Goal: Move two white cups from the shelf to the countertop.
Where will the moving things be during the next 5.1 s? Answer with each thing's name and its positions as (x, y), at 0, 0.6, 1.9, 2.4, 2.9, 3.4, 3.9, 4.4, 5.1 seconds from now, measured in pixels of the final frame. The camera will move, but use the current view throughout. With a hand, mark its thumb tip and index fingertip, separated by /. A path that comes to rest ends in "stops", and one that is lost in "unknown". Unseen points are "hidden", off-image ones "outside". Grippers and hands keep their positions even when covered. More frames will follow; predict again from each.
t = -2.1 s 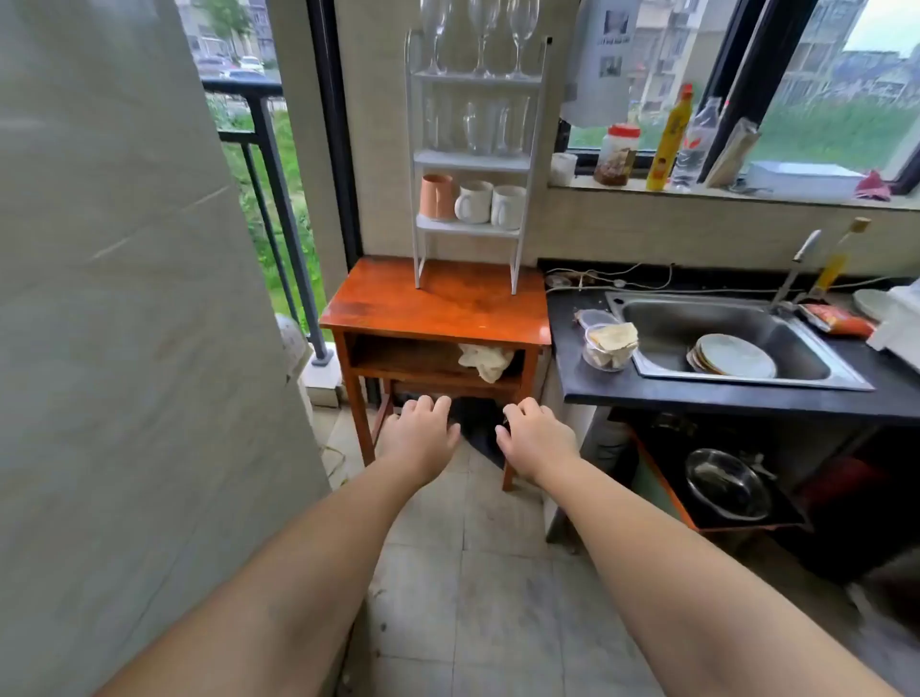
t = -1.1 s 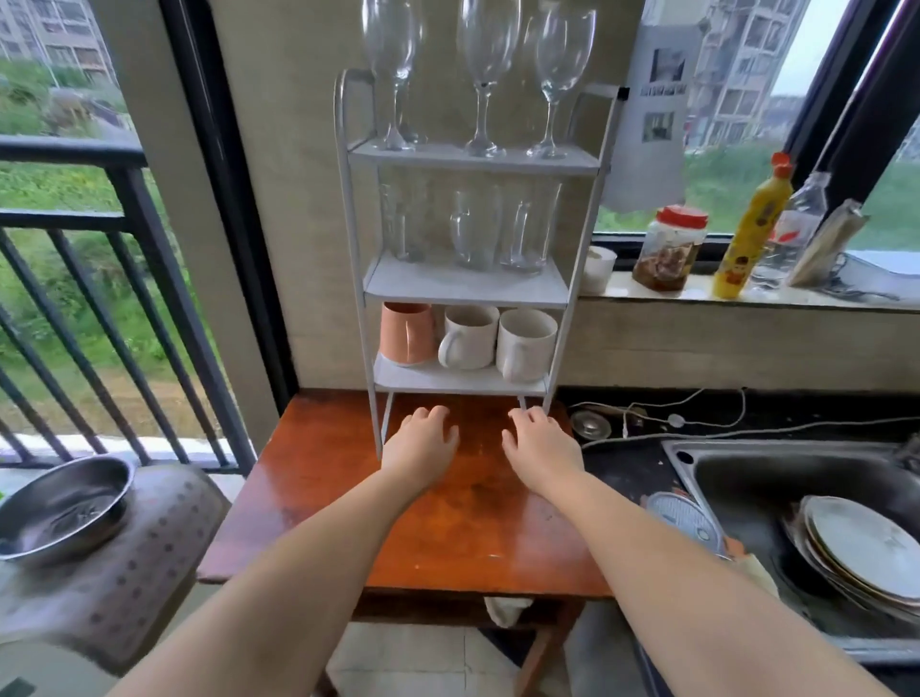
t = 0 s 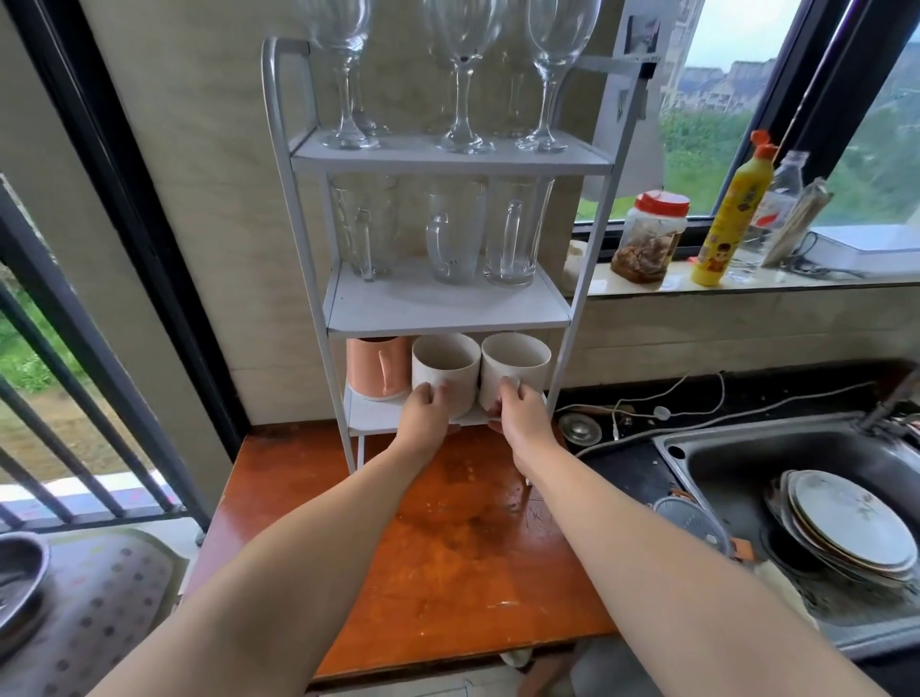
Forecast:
plain white mug: (446, 372) (511, 459) hidden hidden hidden hidden hidden hidden hidden
white mug with purple print: (515, 368) (593, 454) hidden hidden hidden hidden hidden hidden hidden
left hand: (439, 381)/(448, 398) (491, 463)/(495, 507) unknown
right hand: (507, 378)/(491, 397) (605, 467)/(611, 508) unknown

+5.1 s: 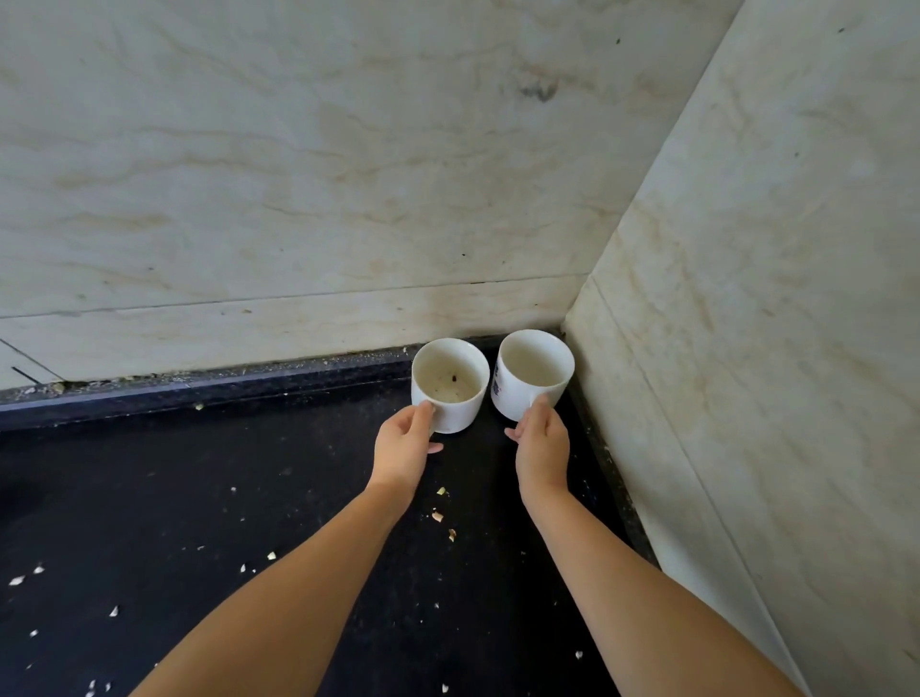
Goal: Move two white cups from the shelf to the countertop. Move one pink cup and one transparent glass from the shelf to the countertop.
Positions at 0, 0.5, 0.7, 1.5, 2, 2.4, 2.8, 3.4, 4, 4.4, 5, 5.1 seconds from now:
left hand: (424, 402)/(442, 425) (415, 402)/(416, 412) (383, 398)/(379, 398) outside unknown
right hand: (540, 399)/(522, 419) (548, 401)/(537, 415) (559, 395)/(556, 402) outside unknown

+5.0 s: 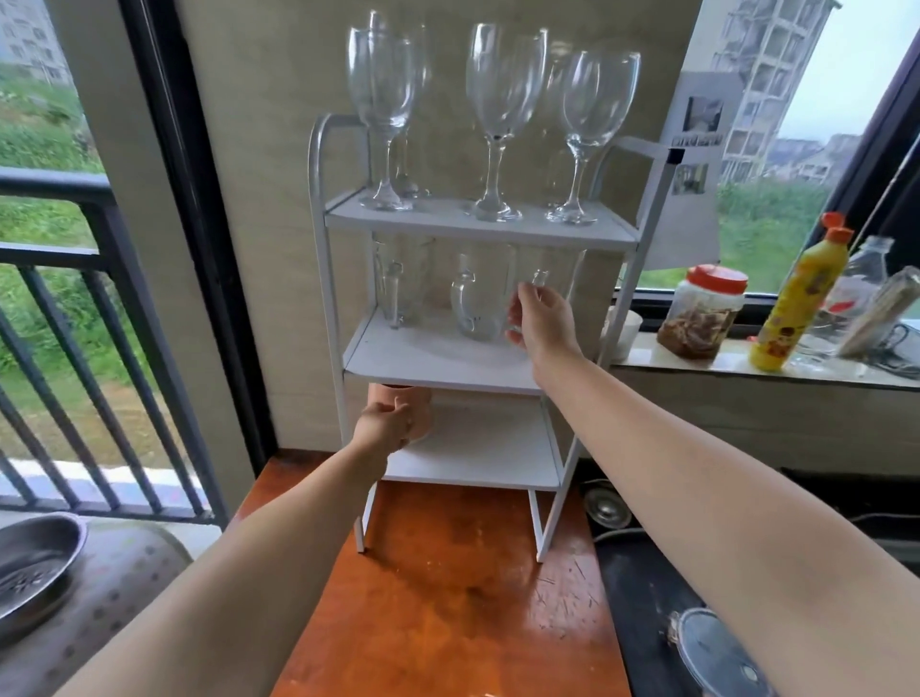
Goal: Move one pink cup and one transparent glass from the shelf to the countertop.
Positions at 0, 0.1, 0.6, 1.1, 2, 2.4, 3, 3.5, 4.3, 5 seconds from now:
pink mug: (404, 411) (403, 413) (425, 436) (408, 531) outside hidden hidden hidden hidden hidden
smooth curved clear glass mug: (543, 287) (546, 286) (546, 305) (567, 396) outside hidden hidden hidden hidden hidden
left hand: (405, 408)/(400, 411) (393, 399)/(391, 407) (402, 422)/(402, 428) (378, 501)/(382, 518) outside unknown
right hand: (523, 292)/(513, 302) (528, 285)/(519, 303) (539, 291)/(529, 326) (571, 376)/(554, 429) unknown

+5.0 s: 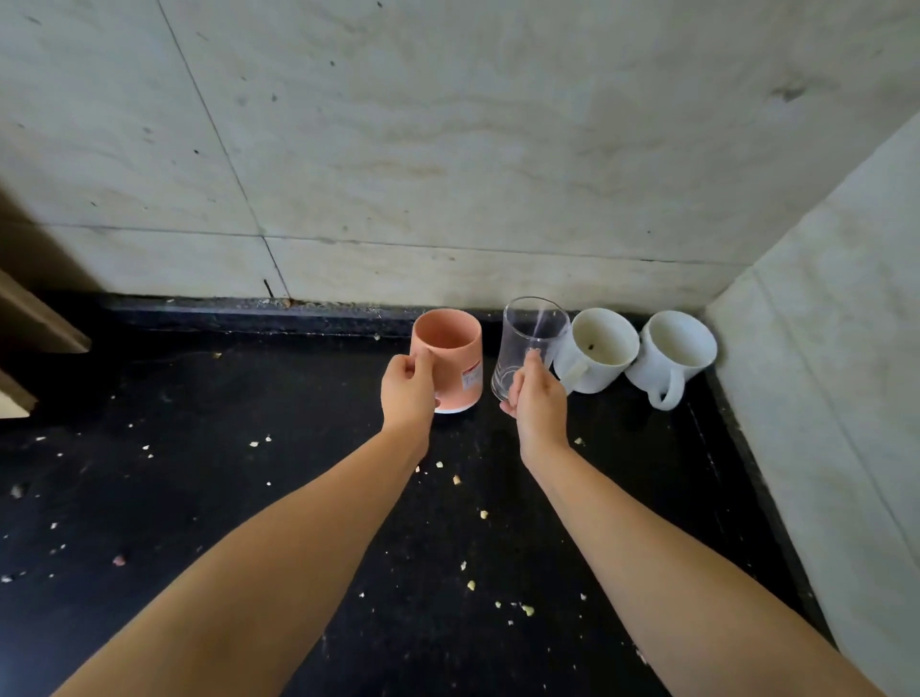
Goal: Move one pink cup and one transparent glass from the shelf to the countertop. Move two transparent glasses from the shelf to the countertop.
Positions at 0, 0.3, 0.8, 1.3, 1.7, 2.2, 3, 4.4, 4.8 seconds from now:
pink mug: (448, 359) (467, 346) (462, 352) stops
left hand: (421, 350)/(427, 372) (441, 341)/(445, 362) (434, 353)/(432, 366) (383, 412)/(369, 386) (159, 616)/(137, 570) unknown
right hand: (530, 353)/(514, 388) (538, 346)/(521, 378) (531, 354)/(508, 372) (488, 428)/(482, 392) (307, 548)/(277, 500) outside unknown

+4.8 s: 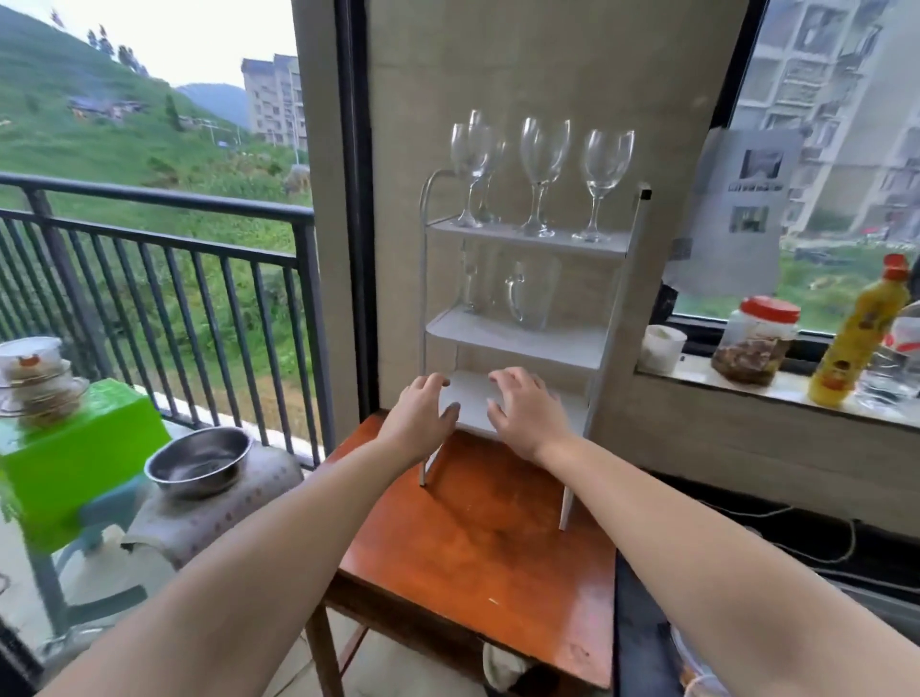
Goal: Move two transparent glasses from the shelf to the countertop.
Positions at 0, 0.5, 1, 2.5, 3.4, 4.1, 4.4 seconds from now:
checkered clear glass mug: (477, 282) (477, 282) (476, 276) (508, 556) hidden hidden hidden
ribbed clear glass mug: (532, 292) (532, 292) (535, 281) (643, 637) hidden hidden hidden
left hand: (456, 403)/(444, 382) (476, 297)/(460, 282) (482, 270)/(489, 290) (497, 546)/(496, 587) unknown
right hand: (489, 399)/(491, 375) (510, 297)/(528, 295) (528, 280)/(513, 293) (681, 649)/outside unknown

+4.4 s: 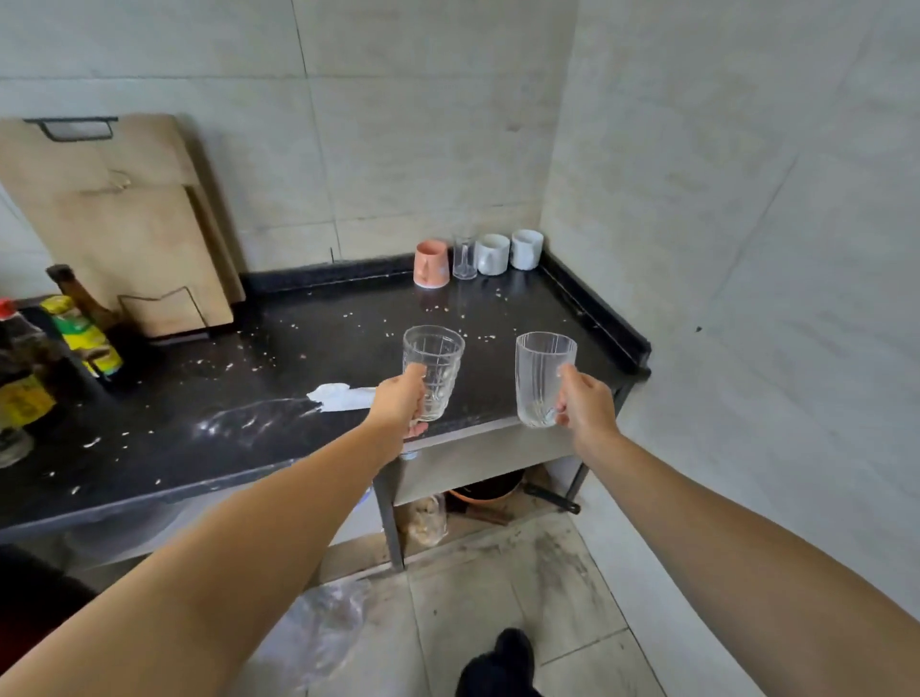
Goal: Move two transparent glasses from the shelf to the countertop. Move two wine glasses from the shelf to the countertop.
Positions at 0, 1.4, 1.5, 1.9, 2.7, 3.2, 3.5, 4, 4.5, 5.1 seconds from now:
checkered clear glass mug: (433, 371) (514, 264) (513, 266) (514, 270) (521, 264) (521, 264) hidden hidden hidden hidden
ribbed clear glass mug: (543, 378) (548, 258) (547, 258) (547, 262) (550, 265) (550, 265) hidden hidden hidden hidden
left hand: (421, 370)/(425, 388) (515, 269)/(515, 271) (515, 271)/(515, 272) (516, 275)/(525, 278) (456, 246)/(443, 245) (312, 378)/(283, 375) (131, 695)/outside unknown
right hand: (558, 372)/(561, 396) (553, 262)/(547, 272) (553, 265)/(546, 274) (552, 270)/(545, 276) (493, 242)/(489, 232) (358, 338)/(340, 321) (215, 559)/(178, 538) unknown

